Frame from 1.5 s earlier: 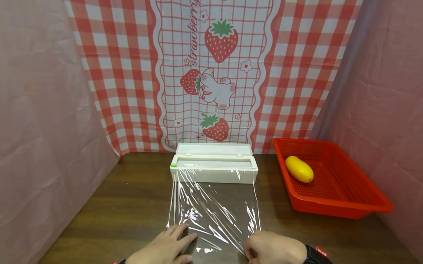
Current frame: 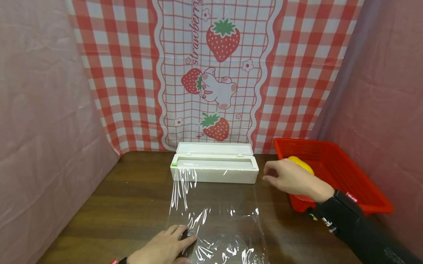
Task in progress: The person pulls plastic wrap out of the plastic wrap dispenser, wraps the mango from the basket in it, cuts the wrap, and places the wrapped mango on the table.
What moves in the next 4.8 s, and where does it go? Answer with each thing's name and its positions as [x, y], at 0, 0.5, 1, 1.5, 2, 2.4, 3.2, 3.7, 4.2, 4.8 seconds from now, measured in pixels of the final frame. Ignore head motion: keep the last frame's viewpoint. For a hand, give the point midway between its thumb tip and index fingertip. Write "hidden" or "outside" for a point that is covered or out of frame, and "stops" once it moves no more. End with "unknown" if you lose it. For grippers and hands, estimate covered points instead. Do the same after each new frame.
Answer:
yellow mango: [301, 165] [301, 165] [299, 169] [301, 170] [298, 170] [301, 174] [304, 181] [302, 166] [267, 168] [224, 209]
right hand: [267, 180] [290, 159] [296, 162] [299, 167] [302, 166] [305, 173] [306, 181] [302, 169] [270, 170] [229, 209]

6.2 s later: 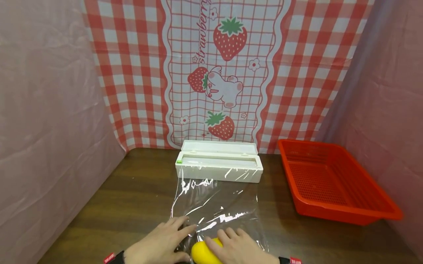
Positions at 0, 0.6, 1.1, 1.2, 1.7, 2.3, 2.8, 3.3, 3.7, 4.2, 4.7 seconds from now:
yellow mango: [210, 253] [210, 254] [217, 253] [217, 253] [219, 253] [218, 253] [219, 253] [219, 251] [222, 249] [223, 244] [222, 247]
left hand: [198, 242] [198, 255] [212, 252] [213, 254] [214, 254] [214, 253] [215, 254] [213, 251] [204, 246] [208, 238] [205, 241]
right hand: [213, 251] [217, 255] [222, 258] [223, 258] [224, 256] [223, 255] [224, 256] [225, 253] [231, 252] [238, 241] [235, 247]

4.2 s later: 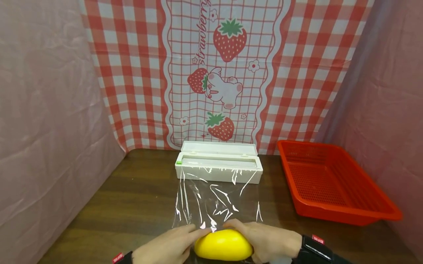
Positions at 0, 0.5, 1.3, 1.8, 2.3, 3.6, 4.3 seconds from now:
yellow mango: [223, 245] [222, 248] [222, 247] [221, 245] [222, 235] [221, 221] [221, 221]
clear plastic wrap sheet: [218, 203] [218, 204] [219, 203] [220, 202] [218, 198] [217, 196] [218, 194]
left hand: [208, 239] [206, 242] [209, 242] [208, 239] [206, 230] [201, 220] [214, 218]
right hand: [238, 243] [235, 249] [233, 253] [232, 246] [237, 234] [240, 212] [238, 218]

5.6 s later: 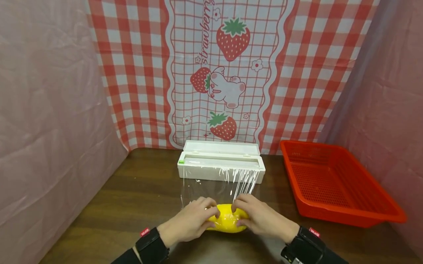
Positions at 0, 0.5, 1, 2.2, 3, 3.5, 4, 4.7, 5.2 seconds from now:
yellow mango: [226, 218] [225, 218] [225, 212] [225, 197] [224, 190] [223, 186] stops
clear plastic wrap sheet: [220, 192] [220, 191] [220, 189] [221, 182] stops
left hand: [221, 220] [221, 220] [221, 213] [219, 195] [217, 183] [216, 178] [216, 177] [210, 175] [207, 177]
right hand: [238, 219] [238, 221] [239, 215] [239, 191] [239, 185] [240, 181] [240, 181] [244, 178] [248, 177]

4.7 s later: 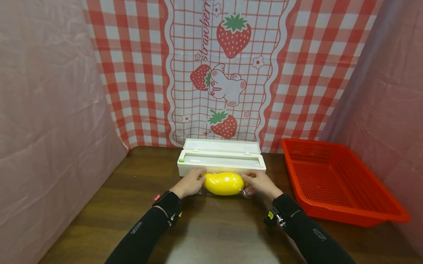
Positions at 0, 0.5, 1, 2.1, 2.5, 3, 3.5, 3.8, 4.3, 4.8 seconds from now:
clear plastic wrap sheet: [222, 180] [223, 181] [223, 182] [248, 185] stops
left hand: [211, 174] [207, 175] [204, 173] [191, 158] [189, 160] stops
right hand: [244, 177] [249, 176] [252, 174] [254, 160] [255, 168] [256, 166] [249, 163] [230, 159] [196, 158] [186, 158]

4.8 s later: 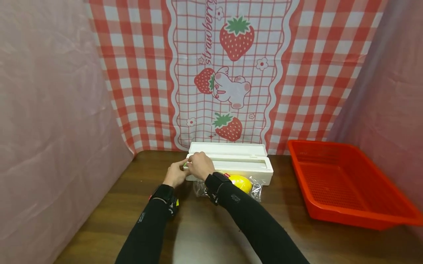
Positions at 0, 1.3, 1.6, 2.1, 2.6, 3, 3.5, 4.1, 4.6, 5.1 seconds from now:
right hand: [192, 162] [197, 165] [201, 166] [201, 165] [200, 166] [200, 166] [206, 165] [209, 166] [213, 167] [217, 168]

